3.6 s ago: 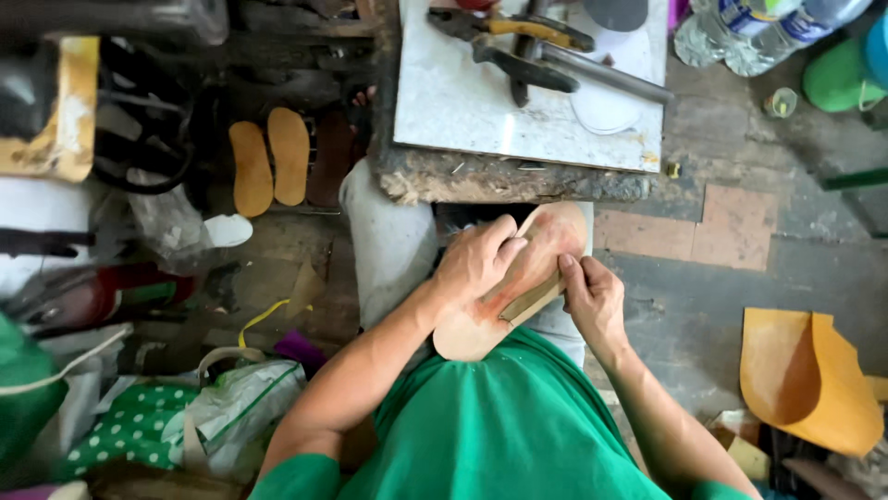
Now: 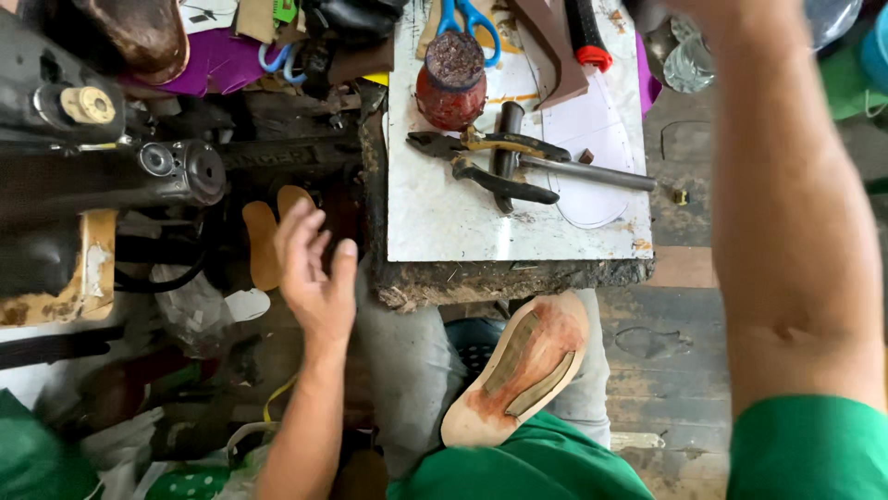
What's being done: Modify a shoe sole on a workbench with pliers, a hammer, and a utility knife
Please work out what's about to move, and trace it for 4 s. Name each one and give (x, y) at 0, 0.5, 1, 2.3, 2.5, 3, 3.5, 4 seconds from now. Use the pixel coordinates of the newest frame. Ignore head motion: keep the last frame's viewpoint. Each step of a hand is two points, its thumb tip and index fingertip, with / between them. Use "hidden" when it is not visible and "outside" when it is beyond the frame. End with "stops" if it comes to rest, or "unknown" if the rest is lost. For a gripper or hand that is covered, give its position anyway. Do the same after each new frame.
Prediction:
tan shoe sole with brown leather strips: (519, 368) (519, 368) (527, 373) (506, 389) (506, 390) (500, 379) (501, 385) (512, 378)
red and black utility knife: (584, 24) (688, 165) (784, 296) (624, 377) (735, 256) (740, 181) (744, 120) (708, 231)
left hand: (348, 239)/(318, 213) (395, 320)/(385, 308) (523, 366)/(517, 326) (514, 349)/(485, 320) (515, 351)/(487, 322) (498, 353)/(489, 324) (499, 352)/(487, 318) (517, 346)/(477, 307)

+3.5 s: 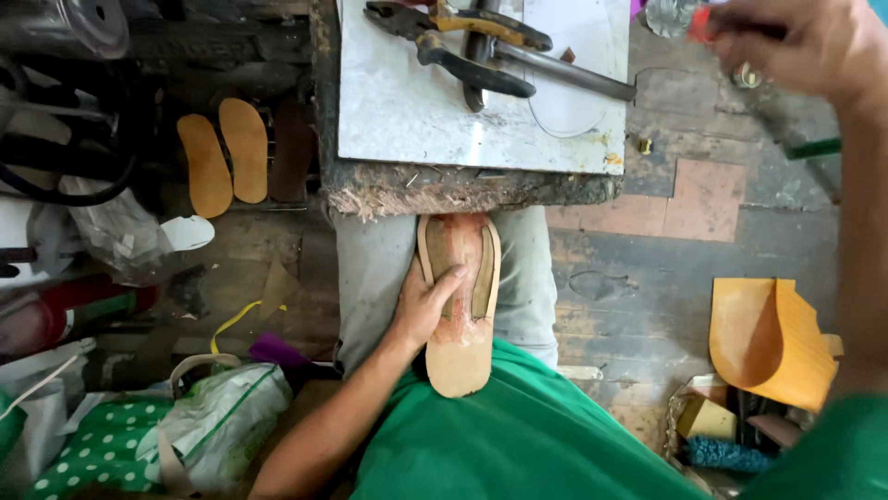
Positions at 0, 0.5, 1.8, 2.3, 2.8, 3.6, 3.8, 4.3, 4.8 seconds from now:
tan shoe sole with brown leather strips: (459, 299) (471, 292) stops
red and black utility knife: (735, 25) (685, 139) (535, 248) (536, 256) (542, 272) (535, 254) (535, 264) (536, 256) (537, 291)
left hand: (460, 267)/(449, 235) (479, 259)/(440, 223) (448, 254)/(444, 230) (453, 250)/(448, 226) (456, 246)/(449, 223) (447, 256)/(446, 231) (451, 256)/(448, 231) stops
right hand: (716, 41)/(715, 31) (645, 214)/(646, 218) (523, 253)/(535, 248) (525, 262)/(537, 254) (530, 278)/(541, 275) (523, 261)/(534, 255) (522, 270)/(534, 262) (524, 264)/(538, 256) (525, 303)/(536, 292)

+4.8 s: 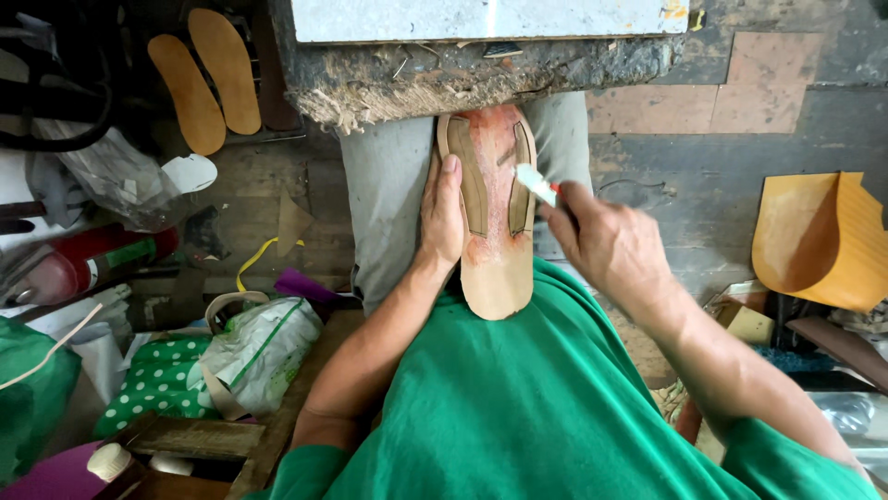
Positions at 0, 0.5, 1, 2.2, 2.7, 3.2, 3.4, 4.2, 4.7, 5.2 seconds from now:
red and black utility knife: (562, 200) (568, 150) (568, 182) (563, 214) (565, 169) (559, 195) (563, 188) (560, 193) (572, 185) (559, 200)
left hand: (460, 161)/(454, 132) (458, 160)/(453, 131) (473, 187)/(448, 194) (504, 199)/(497, 200) (346, 204)/(340, 172) (465, 255)/(452, 189) stops
right hand: (548, 216)/(561, 202) (553, 160)/(571, 151) (550, 192)/(560, 180) (547, 224)/(554, 197) (550, 178)/(562, 163) (542, 205)/(558, 182) (547, 202)/(560, 180) (545, 207)/(562, 185) (553, 200)/(568, 181) (543, 213)/(562, 193)

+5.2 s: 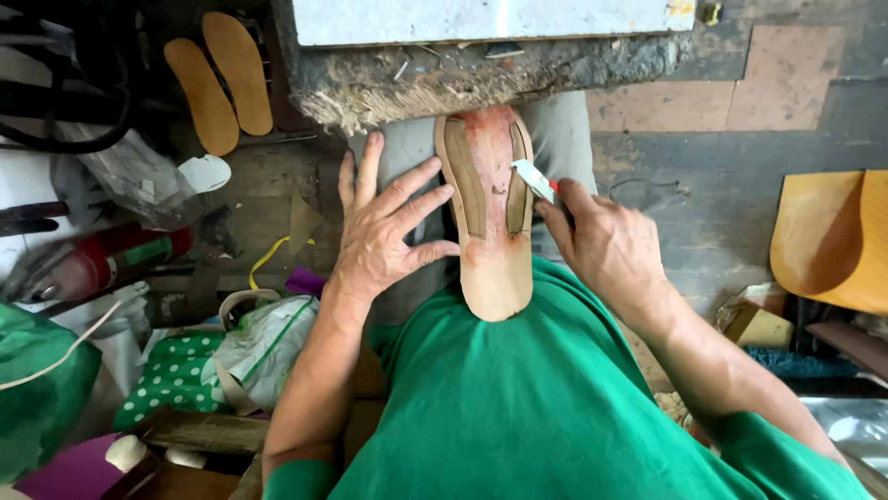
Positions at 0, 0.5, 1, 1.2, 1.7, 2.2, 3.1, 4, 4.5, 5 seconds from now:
red and black utility knife: (561, 196) (564, 210) (574, 181) (557, 193) (568, 187) (559, 208) (557, 223) (566, 190) (602, 204) (583, 208)
left hand: (464, 252)/(452, 189) (464, 252)/(452, 190) (464, 250)/(452, 188) (464, 252)/(451, 188) (464, 252)/(452, 187) (464, 250)/(453, 186) (463, 251)/(452, 187) (462, 253)/(450, 187) (462, 219)/(461, 199) (494, 194)/(498, 194)
right hand: (545, 209)/(564, 189) (550, 223)/(569, 200) (555, 194)/(572, 177) (541, 208)/(554, 188) (550, 208)/(565, 185) (544, 221)/(559, 194) (543, 240)/(553, 214) (549, 206)/(560, 176) (586, 223)/(587, 196) (576, 218)/(577, 198)

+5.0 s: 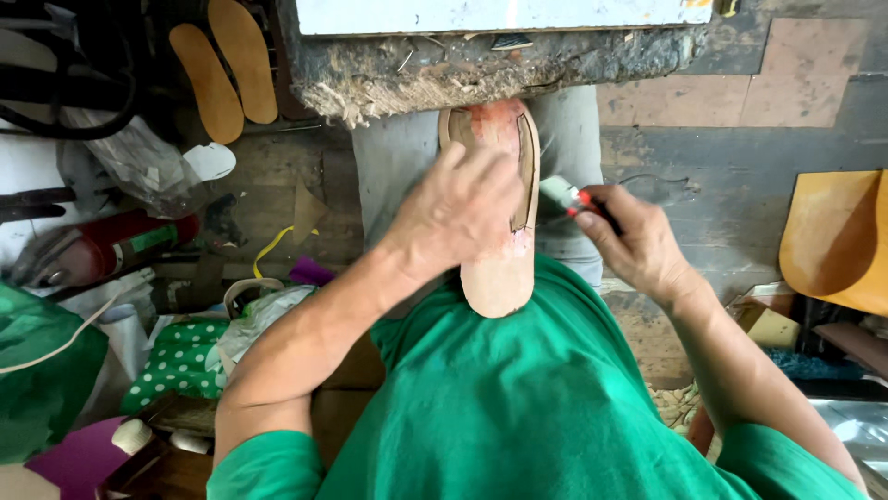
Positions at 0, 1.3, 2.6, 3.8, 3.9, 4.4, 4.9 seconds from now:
red and black utility knife: (590, 207) (560, 239) (573, 250) (604, 221) (602, 215) (589, 228) (633, 231)
left hand: (499, 191)/(503, 191) (487, 242)/(480, 175) (485, 244)/(480, 176) (511, 219)/(525, 203) (519, 215)/(528, 207) (457, 232)/(461, 229) (418, 228)/(424, 204)
right hand: (582, 217)/(583, 196) (555, 254)/(556, 224) (564, 262)/(565, 235) (597, 229)/(592, 212) (604, 218)/(593, 205) (583, 222)/(574, 208) (605, 220)/(621, 181)

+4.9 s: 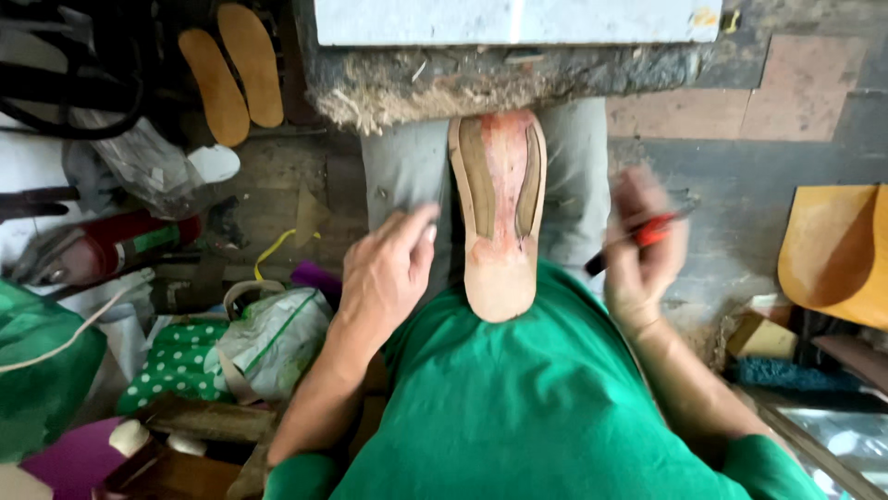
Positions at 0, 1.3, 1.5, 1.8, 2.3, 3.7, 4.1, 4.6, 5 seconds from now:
tan shoe sole with brown leather strips: (499, 212) (510, 256) (483, 222) (477, 224) (497, 212) stops
red and black utility knife: (640, 236) (694, 189) (698, 176) (639, 191) (573, 207) (551, 219) (571, 232) (554, 212) (558, 224)
left hand: (426, 230)/(433, 206) (498, 278)/(508, 224) (479, 249)/(474, 198) (495, 212)/(471, 194) (512, 219)/(474, 203) (459, 224)/(465, 193) (455, 226)/(460, 196) (463, 218)/(469, 187) (468, 216)/(471, 183)
right hand: (612, 226)/(629, 187) (674, 218)/(682, 193) (690, 216)/(687, 176) (650, 214)/(626, 191) (576, 216)/(568, 207) (556, 232)/(553, 186) (577, 249)/(569, 203) (559, 223)/(556, 178) (563, 240)/(560, 193)

